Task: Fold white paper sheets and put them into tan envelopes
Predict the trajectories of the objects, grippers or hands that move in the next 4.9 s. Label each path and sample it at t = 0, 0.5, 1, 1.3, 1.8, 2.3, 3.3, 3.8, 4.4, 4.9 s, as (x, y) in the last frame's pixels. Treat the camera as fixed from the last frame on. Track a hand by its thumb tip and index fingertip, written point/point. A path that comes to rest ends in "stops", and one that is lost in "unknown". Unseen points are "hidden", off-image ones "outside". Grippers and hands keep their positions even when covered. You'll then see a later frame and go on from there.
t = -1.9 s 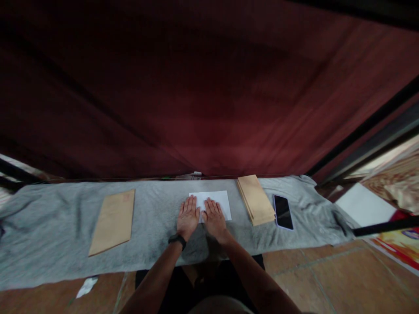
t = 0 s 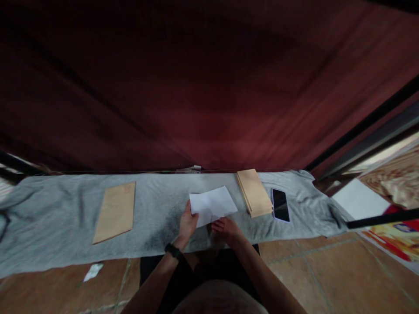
right hand: (222, 215)/(213, 221) (211, 220)/(208, 208) (219, 221)/(218, 209) (229, 221)/(228, 210) (210, 212)/(208, 201) (215, 211)/(212, 200) (232, 212)/(233, 207) (217, 219)/(216, 208) (227, 221)/(226, 210) (218, 207)/(219, 196)

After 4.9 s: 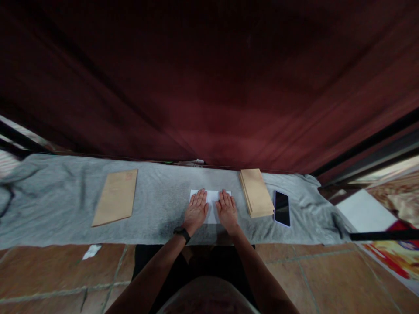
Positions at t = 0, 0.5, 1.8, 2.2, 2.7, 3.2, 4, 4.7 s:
left hand: (207, 205)/(206, 193) (195, 207)/(194, 194) (201, 197)/(199, 197) (197, 208)/(196, 210) (195, 214)/(194, 215) (222, 215)/(224, 205) (216, 209)/(219, 198) (196, 234)/(205, 224)
right hand: (218, 204)/(220, 193) (227, 204)/(231, 194) (230, 223)/(229, 210) (225, 223)/(223, 209) (220, 226)/(216, 214) (216, 224)/(213, 214) (218, 241)/(213, 226) (219, 238)/(212, 227)

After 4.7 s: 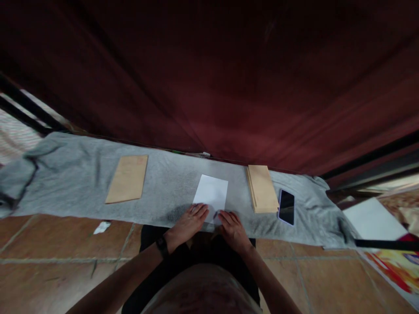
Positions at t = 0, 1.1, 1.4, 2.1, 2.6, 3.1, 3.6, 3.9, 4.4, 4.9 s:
folded white paper sheet: (209, 199) (212, 199) (221, 192) (219, 203) stops
left hand: (201, 221)/(210, 213) (195, 207)/(201, 206) (200, 194)/(200, 191) (211, 192)/(216, 189) (219, 214)/(223, 200) (213, 217)/(214, 201) (210, 207)/(214, 194) (214, 204)/(217, 192) (198, 208)/(197, 193) (211, 228)/(214, 211)
right hand: (222, 227)/(216, 216) (226, 218)/(219, 209) (234, 202)/(230, 204) (230, 218)/(227, 224) (217, 207)/(216, 195) (225, 208)/(227, 196) (218, 204)/(219, 192) (220, 201)/(221, 191) (236, 205)/(241, 194) (227, 217)/(228, 205)

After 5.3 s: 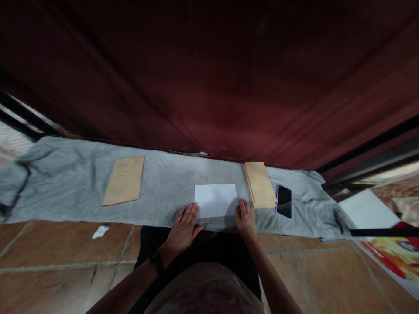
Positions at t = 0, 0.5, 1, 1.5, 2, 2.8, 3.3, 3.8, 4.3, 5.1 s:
folded white paper sheet: (216, 201) (215, 200) (219, 185) (218, 203) (220, 200) (219, 194) stops
left hand: (201, 226)/(201, 208) (207, 228)/(207, 209) (193, 211)/(191, 195) (217, 224)/(222, 212) (205, 210)/(207, 208) (208, 192)/(205, 193) (208, 191)/(204, 192) (207, 190)/(204, 191) (209, 190)/(206, 188) (221, 200)/(220, 188)
right hand: (238, 209)/(240, 200) (234, 198)/(234, 201) (227, 204)/(222, 203) (228, 229)/(220, 217) (233, 216)/(230, 211) (234, 199)/(234, 199) (234, 197)/(236, 195) (220, 201)/(222, 190) (219, 200)/(222, 190) (227, 199)/(231, 189)

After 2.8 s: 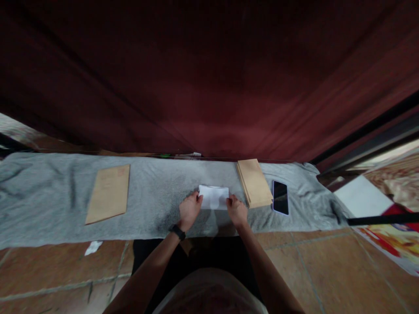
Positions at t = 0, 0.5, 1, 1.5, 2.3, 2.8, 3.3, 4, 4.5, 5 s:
left hand: (201, 197)/(198, 198) (201, 195)/(198, 196) (200, 194)/(197, 195) (202, 194)/(199, 193) (215, 203)/(214, 191) (210, 204)/(213, 192) (204, 203)/(200, 190) (215, 213)/(214, 200) (195, 213)/(190, 199) (212, 214)/(213, 201)
right hand: (229, 200)/(229, 200) (229, 199)/(231, 197) (214, 205)/(216, 193) (213, 204)/(216, 192) (221, 202)/(225, 191) (214, 207)/(217, 195) (223, 208)/(226, 196) (220, 192)/(219, 185) (225, 198)/(217, 197) (221, 215)/(217, 207)

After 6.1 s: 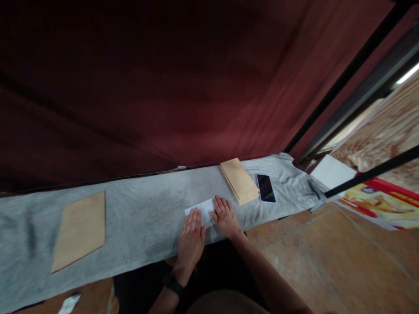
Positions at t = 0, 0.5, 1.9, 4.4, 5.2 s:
single tan envelope: (81, 229) (81, 229) (81, 229) (116, 221) (166, 221)
left hand: (201, 228)/(198, 213) (200, 231)/(194, 217) (207, 229)/(205, 214) (129, 235)/(122, 234) (183, 235)/(182, 240)
right hand: (212, 214)/(213, 200) (205, 220)/(204, 206) (216, 210)/(211, 201) (204, 215)/(204, 203) (188, 221)/(186, 219)

